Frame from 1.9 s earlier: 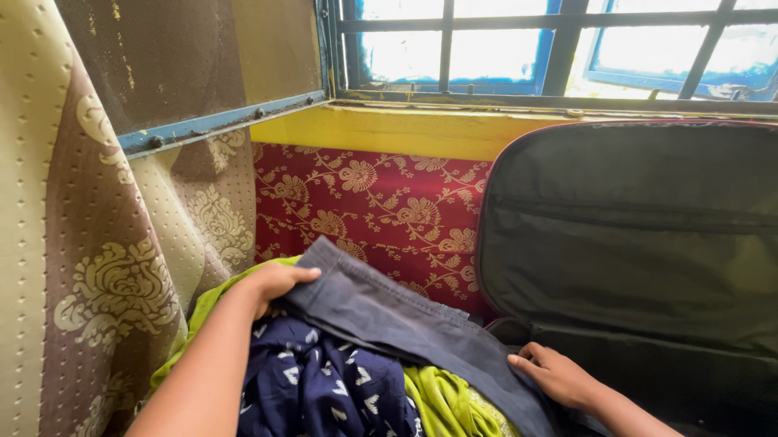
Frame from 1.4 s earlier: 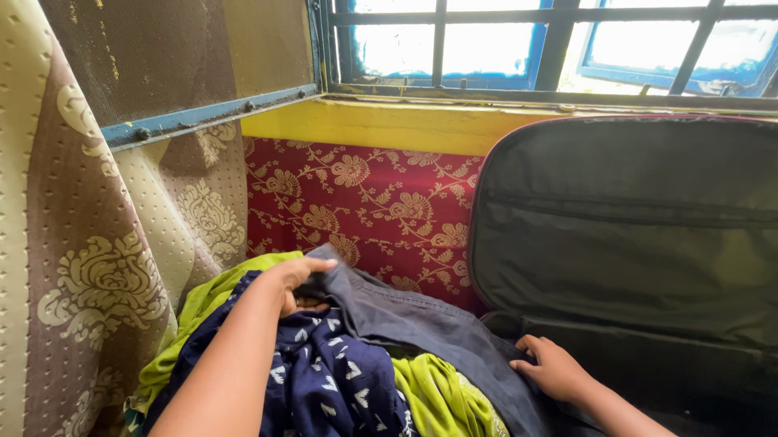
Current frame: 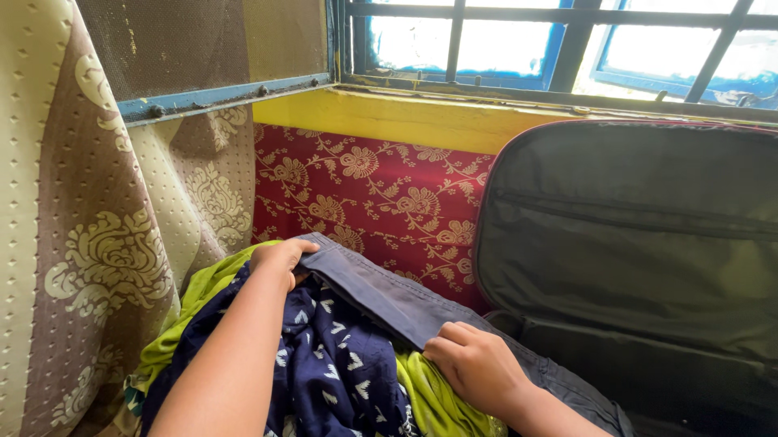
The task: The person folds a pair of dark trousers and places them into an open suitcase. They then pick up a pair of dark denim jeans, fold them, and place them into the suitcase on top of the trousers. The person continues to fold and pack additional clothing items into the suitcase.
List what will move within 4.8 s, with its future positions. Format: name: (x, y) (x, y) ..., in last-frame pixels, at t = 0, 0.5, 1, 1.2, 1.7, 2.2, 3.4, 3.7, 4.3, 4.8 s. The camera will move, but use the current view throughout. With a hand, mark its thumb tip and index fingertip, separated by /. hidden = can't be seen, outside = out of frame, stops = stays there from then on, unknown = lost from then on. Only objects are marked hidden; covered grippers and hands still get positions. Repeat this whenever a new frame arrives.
dark navy cargo trousers: (413, 313) (419, 315) (447, 340) (449, 337) (459, 338) (465, 343) (521, 397) (555, 412) (566, 420) (561, 419)
left hand: (315, 245)/(298, 250) (317, 216)/(273, 209) (365, 289)/(334, 287) (355, 281)/(340, 277) (383, 336)/(429, 298) (387, 347)/(412, 298) (482, 305)/(489, 286) (576, 360)/(574, 326) (534, 392)/(486, 360) (543, 386)/(506, 372)
right hand: (429, 358)/(429, 353) (416, 348)/(407, 334) (387, 376)/(388, 343) (402, 347)/(393, 334) (487, 306)/(457, 306) (491, 340)/(518, 323) (501, 356)/(487, 368) (550, 366)/(529, 388) (607, 395)/(607, 412) (607, 405)/(648, 405)

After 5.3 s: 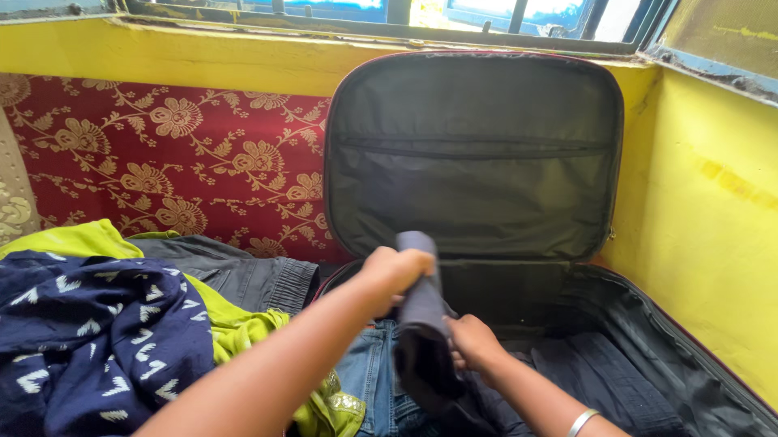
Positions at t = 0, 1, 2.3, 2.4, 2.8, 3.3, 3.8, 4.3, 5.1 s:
dark navy cargo trousers: (428, 340) (522, 339) (465, 351) (462, 362) (446, 365) (441, 371) (519, 364) (544, 383) (519, 380)
left hand: (426, 267)/(413, 277) (499, 363)/(492, 329) (464, 395)/(454, 322) (467, 402)/(458, 343) (411, 325)/(370, 336) (420, 319)/(381, 347) (478, 304)/(474, 321) outside/(534, 376) outside/(477, 394)
right hand: (442, 322)/(445, 335) (518, 400)/(497, 382) (510, 311)/(472, 342) (502, 333)/(491, 351) (487, 352)/(483, 339) (479, 363)/(487, 341) (529, 309)/(515, 346) (568, 380)/(590, 371) (536, 385)/(541, 368)

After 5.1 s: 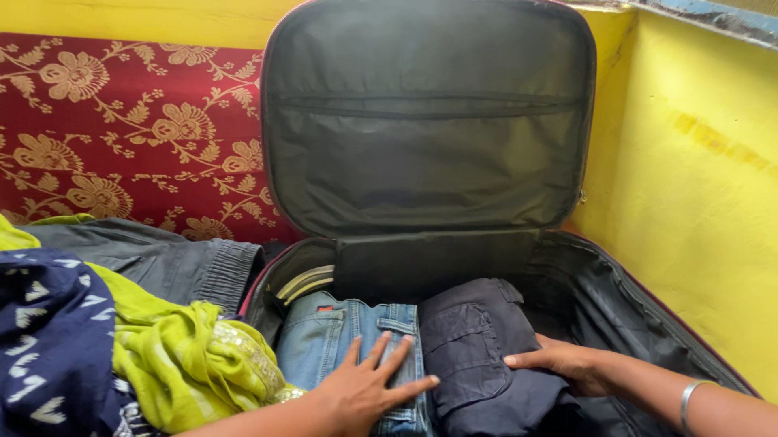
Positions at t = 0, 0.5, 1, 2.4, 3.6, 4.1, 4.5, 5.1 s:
dark navy cargo trousers: (489, 354) (488, 344) (494, 348) (428, 387) outside outside outside outside
left hand: (390, 431)/(444, 374) (387, 423)/(432, 350) (286, 429)/(351, 373) (374, 415)/(358, 306) (339, 429)/(309, 436) outside/(308, 422) (325, 415)/(308, 387) (336, 415)/(318, 399)
right hand: (506, 359)/(511, 339) (506, 351)/(506, 306) (514, 344)/(508, 299) (472, 382)/(407, 312) outside outside/(344, 433) (365, 429)/(346, 393) outside/(375, 397)

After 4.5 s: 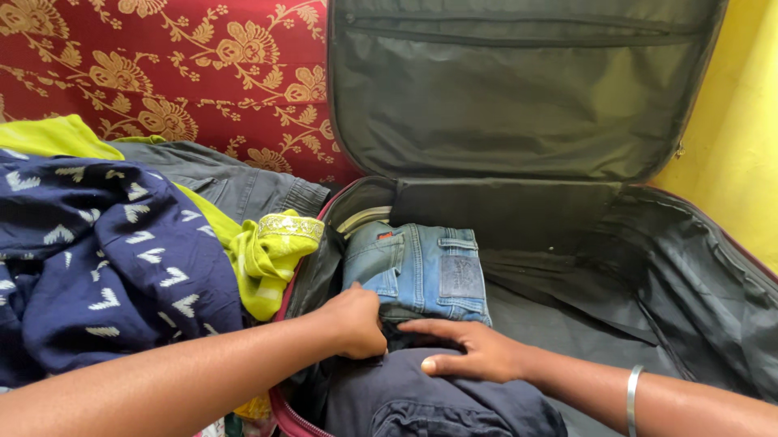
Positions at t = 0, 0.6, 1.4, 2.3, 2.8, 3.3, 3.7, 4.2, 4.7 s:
dark navy cargo trousers: (438, 398) (429, 395) (443, 403) (433, 394) (420, 398) (423, 396) (435, 401) (426, 404) (407, 380)
left hand: (380, 351)/(362, 324) (394, 351)/(375, 334) outside/(384, 342) outside/(390, 326) outside/(406, 314) outside/(408, 316) outside/(410, 317) (429, 402)/(401, 299) (428, 385)/(400, 293)
right hand: (425, 367)/(403, 333) (467, 429)/(435, 338) outside/(446, 386) (526, 424)/(434, 368) outside/(404, 360) outside/(404, 360) (435, 391)/(421, 325) (433, 376)/(435, 299) (430, 376)/(429, 294)

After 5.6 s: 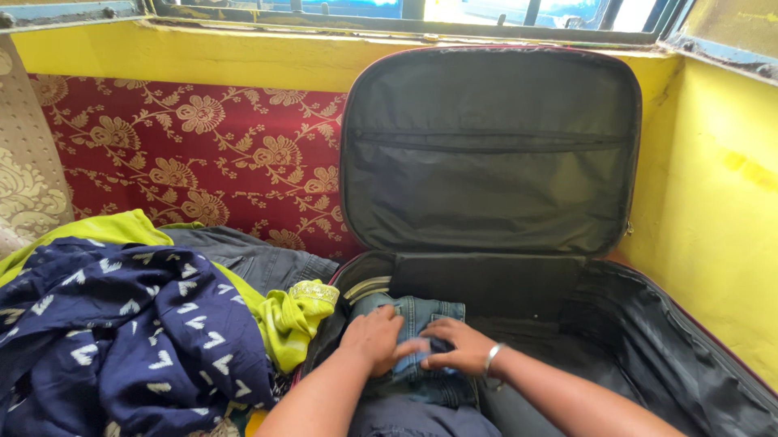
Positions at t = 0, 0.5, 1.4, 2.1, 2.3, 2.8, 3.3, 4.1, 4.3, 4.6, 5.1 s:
dark grey denim jogger jeans: (255, 259) (255, 259) (254, 252) (269, 218) (267, 210) (328, 184) (420, 188) (413, 196) (420, 197) (401, 203) (494, 81)
lime green cloth with silver trim: (292, 319) (292, 319) (292, 319) (292, 319) (292, 319) (302, 310) (296, 225) (275, 225) (254, 195) stops
left hand: (426, 348)/(398, 325) (413, 352)/(399, 299) (292, 298)/(285, 242) (258, 205)/(239, 186) (247, 185)/(233, 179) (325, 250)/(297, 182) (320, 278)/(320, 237) (303, 266)/(273, 234) (396, 252)/(361, 184) (500, 224)/(454, 148) outside
right hand: (425, 361)/(423, 339) (431, 371)/(427, 326) (305, 297)/(322, 248) (286, 209)/(297, 186) (278, 243)/(282, 226) (365, 180)/(381, 187) (493, 157)/(487, 169) (513, 132)/(482, 161) (510, 127)/(482, 163) (508, 116)/(483, 158) (589, 96)/outside

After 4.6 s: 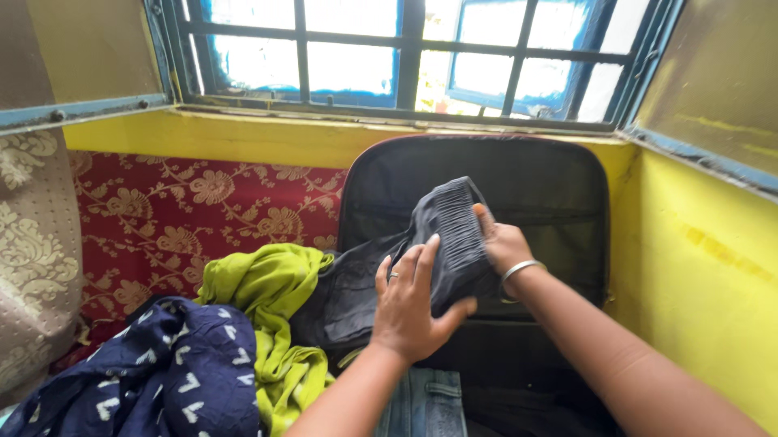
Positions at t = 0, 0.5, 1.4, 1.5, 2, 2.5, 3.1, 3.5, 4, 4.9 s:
dark grey denim jogger jeans: (389, 279) (458, 194) outside outside hidden hidden hidden hidden hidden hidden
left hand: (471, 301)/(429, 237) (412, 93)/(394, 80) unknown
right hand: (477, 206)/(460, 238) (513, 217)/(542, 114) unknown

